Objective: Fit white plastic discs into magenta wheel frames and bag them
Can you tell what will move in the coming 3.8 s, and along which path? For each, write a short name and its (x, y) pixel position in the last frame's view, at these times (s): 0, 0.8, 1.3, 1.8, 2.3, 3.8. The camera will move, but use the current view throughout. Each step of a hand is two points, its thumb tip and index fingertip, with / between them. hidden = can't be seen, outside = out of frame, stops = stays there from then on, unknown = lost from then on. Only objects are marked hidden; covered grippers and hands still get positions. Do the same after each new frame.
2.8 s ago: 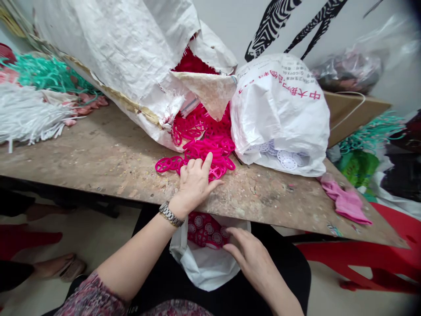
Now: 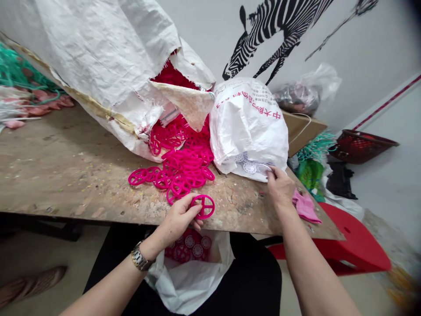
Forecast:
magenta wheel frame: (203, 207) (204, 216) (211, 216) (212, 220) (211, 217) hidden
white perforated plastic disc: (269, 169) (210, 212) (211, 220) (212, 224) (210, 220) hidden
left hand: (204, 204)/(204, 199) (208, 212)/(211, 207) (212, 220)/(215, 210) (212, 226)/(218, 223) (211, 222)/(214, 215) (191, 198)/(183, 173)
right hand: (268, 171)/(268, 167) (226, 222)/(212, 214) (223, 214)/(217, 210) (216, 223)/(213, 221) (215, 213)/(212, 215) (210, 261)/(207, 246)

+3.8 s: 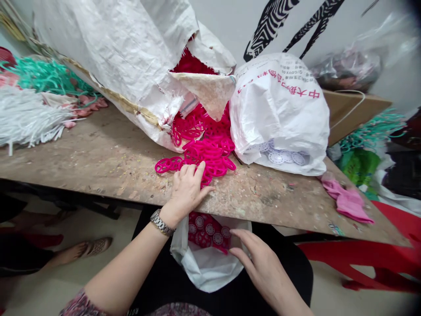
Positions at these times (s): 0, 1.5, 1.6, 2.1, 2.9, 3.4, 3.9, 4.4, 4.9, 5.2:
magenta wheel frame: hidden (226, 189) (225, 188) (224, 184) (230, 191) (232, 198) (234, 202) (233, 199) (237, 204) (238, 208)
white perforated plastic disc: hidden hidden hidden (293, 161) (230, 196) (232, 203) (234, 207) (233, 202) (237, 208) (237, 212)
left hand: (212, 186)/(204, 162) (224, 185)/(221, 187) (224, 185)/(220, 186) (225, 182)/(220, 182) (228, 195)/(229, 191) (230, 200)/(235, 198) (232, 202)/(235, 204) (231, 206)/(233, 191) (233, 208)/(238, 194) (233, 212)/(240, 196)
right hand: (233, 246)/(229, 233) (270, 159)/(275, 155) (269, 159)/(274, 157) (283, 161)/(283, 162) (238, 194)/(239, 187) (238, 199)/(235, 197) (239, 201)/(236, 204) (237, 203)/(236, 194) (236, 205)/(234, 201) (237, 209)/(235, 206)

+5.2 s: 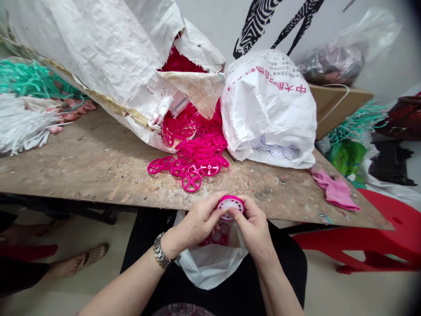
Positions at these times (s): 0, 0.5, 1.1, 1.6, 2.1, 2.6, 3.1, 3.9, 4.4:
magenta wheel frame: (209, 169) (209, 168) (216, 179) (229, 190) (222, 189) (223, 192) (221, 190) (220, 194) (228, 194)
white perforated plastic disc: hidden hidden hidden hidden hidden hidden (310, 155) (222, 190) (228, 200)
left hand: (226, 209)/(232, 193) (206, 168)/(207, 165) (211, 185)/(215, 185) (219, 195)/(218, 174) (220, 187)/(221, 184) (221, 189)/(222, 187) (221, 187)/(221, 182) (222, 190)/(225, 185) (226, 199)/(230, 194)
right hand: (230, 206)/(228, 203) (228, 238)/(224, 228) (244, 198)/(237, 193) (234, 184)/(234, 183) (260, 162)/(257, 163) (274, 151)/(280, 151) (283, 148)/(281, 149) (239, 201)/(225, 192) (232, 195)/(229, 194)

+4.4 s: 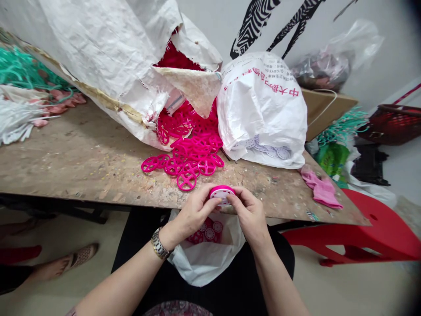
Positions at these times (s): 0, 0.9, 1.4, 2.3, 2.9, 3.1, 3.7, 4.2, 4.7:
magenta wheel frame: (222, 193) (224, 196) (223, 201) (230, 217) hidden hidden hidden hidden hidden
white perforated plastic disc: (222, 198) (224, 198) (223, 205) (230, 220) hidden hidden hidden hidden hidden
magenta wheel frame: (207, 167) (207, 167) (207, 167) (207, 167) (207, 167) (215, 177) (216, 186) (212, 185) (212, 185)
left hand: (221, 198)/(224, 193) (220, 200)/(224, 190) (221, 203)/(226, 199) (230, 226)/(234, 203) (212, 174)/(214, 158) (219, 185)/(224, 162) (217, 189)/(215, 175) (214, 184)/(212, 175) (214, 184)/(213, 175)
right hand: (227, 194)/(224, 193) (224, 200)/(224, 194) (226, 200)/(223, 199) (228, 215)/(226, 218) (225, 235)/(220, 228) (235, 212)/(230, 203) (230, 178)/(226, 180) (244, 143)/(246, 141) (246, 142)/(246, 142)

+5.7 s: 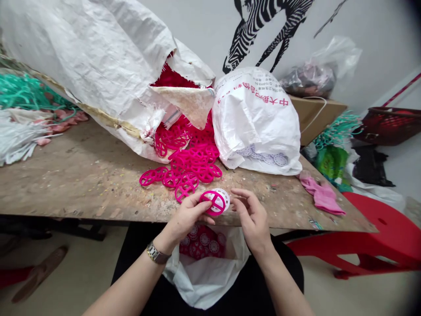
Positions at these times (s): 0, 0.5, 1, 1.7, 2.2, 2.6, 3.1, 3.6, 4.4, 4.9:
magenta wheel frame: (212, 204) (210, 203) (212, 204) (219, 207) (220, 209) (219, 206) (223, 211) (224, 217) (228, 224) (216, 249)
white perforated plastic disc: (220, 199) (238, 193) (220, 205) (219, 212) (220, 213) (220, 209) (223, 215) (224, 219) (227, 227) (214, 251)
left hand: (215, 201)/(217, 198) (212, 201)/(210, 197) (217, 207)/(218, 200) (219, 212)/(224, 208) (222, 213)/(225, 210) (219, 213)/(222, 200) (221, 216)/(226, 207) (221, 225)/(226, 206) (224, 231)/(228, 211) (195, 200)/(188, 178)
right hand: (236, 200)/(231, 193) (244, 194)/(245, 195) (227, 204)/(229, 207) (223, 207)/(221, 205) (225, 206)/(224, 207) (223, 210)/(223, 201) (222, 211)/(220, 208) (224, 216)/(222, 212) (229, 228)/(228, 213) (225, 251)/(219, 236)

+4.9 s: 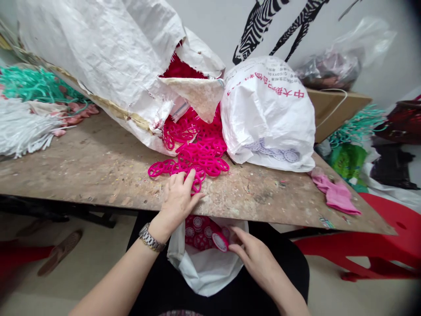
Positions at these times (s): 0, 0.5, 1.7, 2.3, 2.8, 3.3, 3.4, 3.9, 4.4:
magenta wheel frame: (192, 185) (215, 195) (210, 189) (213, 190) (218, 201) (222, 200) (224, 200) (224, 204) (223, 200)
white perforated plastic disc: hidden hidden hidden (242, 180) (221, 201) (223, 204) (224, 205) (225, 208) (224, 203)
left hand: (202, 192)/(195, 171) (216, 204)/(219, 178) (211, 187)/(212, 184) (214, 188)/(214, 186) (218, 195)/(223, 197) (222, 201)/(227, 196) (224, 203)/(229, 200) (225, 205)/(226, 210) (224, 205)/(226, 198)
right hand: (231, 243)/(225, 228) (229, 200)/(224, 190) (244, 148)/(239, 148) (247, 179)/(248, 179) (235, 206)/(223, 203) (232, 201)/(227, 194) (231, 200)/(227, 198) (230, 201)/(227, 205) (229, 201)/(226, 197)

